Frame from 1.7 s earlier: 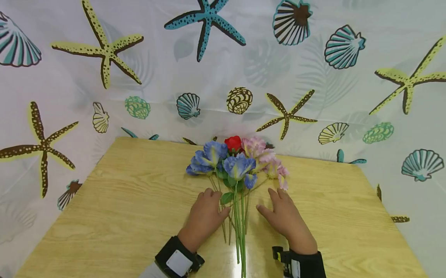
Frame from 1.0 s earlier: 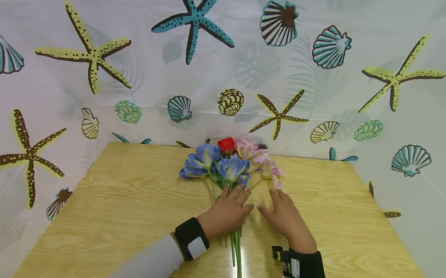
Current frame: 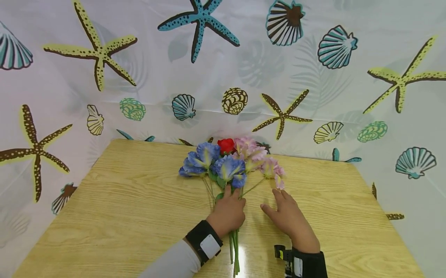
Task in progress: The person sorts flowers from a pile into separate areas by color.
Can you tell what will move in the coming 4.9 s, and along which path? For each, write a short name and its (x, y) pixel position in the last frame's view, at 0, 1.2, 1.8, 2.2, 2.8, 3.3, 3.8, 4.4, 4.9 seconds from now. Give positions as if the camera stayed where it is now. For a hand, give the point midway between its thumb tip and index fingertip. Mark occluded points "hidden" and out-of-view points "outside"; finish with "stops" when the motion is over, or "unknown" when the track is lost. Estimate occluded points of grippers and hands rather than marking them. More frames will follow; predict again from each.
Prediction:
bunch of artificial flowers: (226, 170) (183, 167) (149, 168) (122, 171) (114, 170) stops
pink flower with long stem: (248, 149) (208, 143) (175, 142) (146, 143) (138, 142) (141, 142) (128, 144) (157, 128) (200, 127)
blue flower: (229, 170) (183, 167) (148, 169) (118, 172) (106, 173) stops
pink flower with short stem: (254, 161) (215, 158) (183, 157) (157, 155) (149, 155) stops
small pink flower: (274, 171) (237, 167) (208, 163) (182, 159) (173, 159) stops
left hand: (244, 203) (205, 197) (176, 196) (153, 196) (144, 196) (141, 190) (136, 199) (154, 188) (197, 192)

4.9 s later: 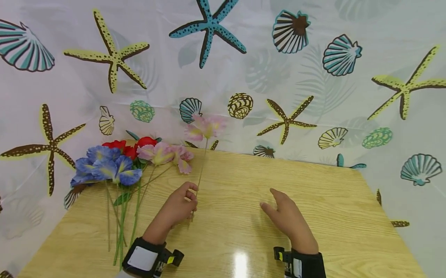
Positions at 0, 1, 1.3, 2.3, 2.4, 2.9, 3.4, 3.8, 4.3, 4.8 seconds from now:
pink flower with long stem: (206, 130) (234, 142) (242, 145) (261, 155) (260, 155) (267, 154) (268, 153) (285, 162) (327, 172) (338, 180)
left hand: (201, 192) (230, 210) (234, 215) (237, 223) (237, 223) (241, 211) (226, 204) (210, 195) (173, 187) (157, 188)
right hand: (266, 192) (254, 183) (250, 181) (245, 184) (245, 184) (249, 183) (252, 183) (276, 189) (327, 198) unknown

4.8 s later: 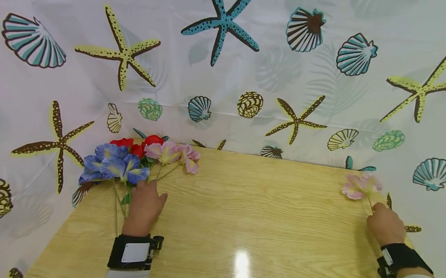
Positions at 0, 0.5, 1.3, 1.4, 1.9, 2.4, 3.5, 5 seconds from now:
pink flower with long stem: (349, 182) (359, 189) stops
blue flower: (127, 169) (127, 169) (129, 169) (130, 169) (131, 161) (143, 148) (204, 144) (243, 157)
left hand: (166, 187) (142, 196) (133, 206) (133, 206) (131, 194) (147, 180) (204, 178) (235, 203)

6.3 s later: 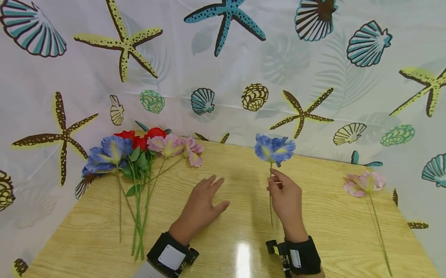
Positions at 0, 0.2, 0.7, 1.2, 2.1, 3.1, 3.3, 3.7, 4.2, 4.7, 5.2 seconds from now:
blue flower: (274, 150) (280, 154) (312, 171) (331, 180) (320, 180) stops
red rose: (156, 134) (156, 134) (156, 134) (156, 134) (157, 135) (163, 129) (161, 121) (175, 112) (228, 110) (258, 119) (269, 120)
left hand: (228, 188) (221, 186) (196, 180) (163, 180) (157, 196) (166, 183) (168, 181) (180, 174) (218, 182) (240, 198) (246, 205)
right hand: (269, 173) (282, 176) (315, 190) (330, 198) (317, 190) (321, 185) (319, 184) (309, 174) (290, 167) (258, 171) (248, 175)

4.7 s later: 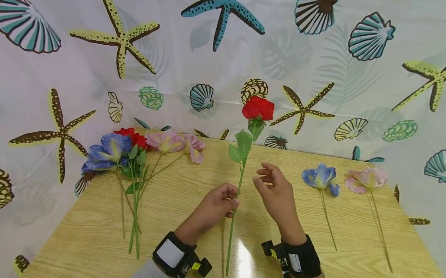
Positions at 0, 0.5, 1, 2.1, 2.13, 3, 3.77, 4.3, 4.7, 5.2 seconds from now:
red rose: (257, 116) (268, 117) (267, 115) (285, 140) (287, 141) (291, 157) stops
pink flower with short stem: (164, 141) (164, 141) (164, 141) (164, 141) (164, 141) (164, 141) (162, 142) (162, 145) (169, 138) (193, 128)
left hand: (239, 195) (246, 201) (248, 198) (200, 180) (197, 179) (176, 182) (168, 177) (162, 185) (162, 180) (185, 177)
right hand: (257, 168) (247, 172) (248, 176) (277, 179) (279, 180) (290, 192) (294, 190) (296, 187) (296, 186) (292, 176)

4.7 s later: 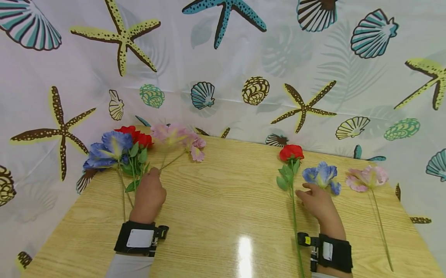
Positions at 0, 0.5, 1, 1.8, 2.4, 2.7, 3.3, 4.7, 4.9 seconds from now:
pink flower with short stem: (171, 135) (194, 125) (226, 131) (257, 147) (261, 146) (260, 146) (265, 143) (288, 143) (301, 146)
left hand: (163, 179) (186, 175) (215, 187) (245, 207) (246, 205) (245, 204) (183, 177) (180, 182) (180, 185)
right hand: (297, 184) (293, 175) (274, 168) (248, 170) (249, 172) (249, 172) (254, 170) (277, 167) (289, 168)

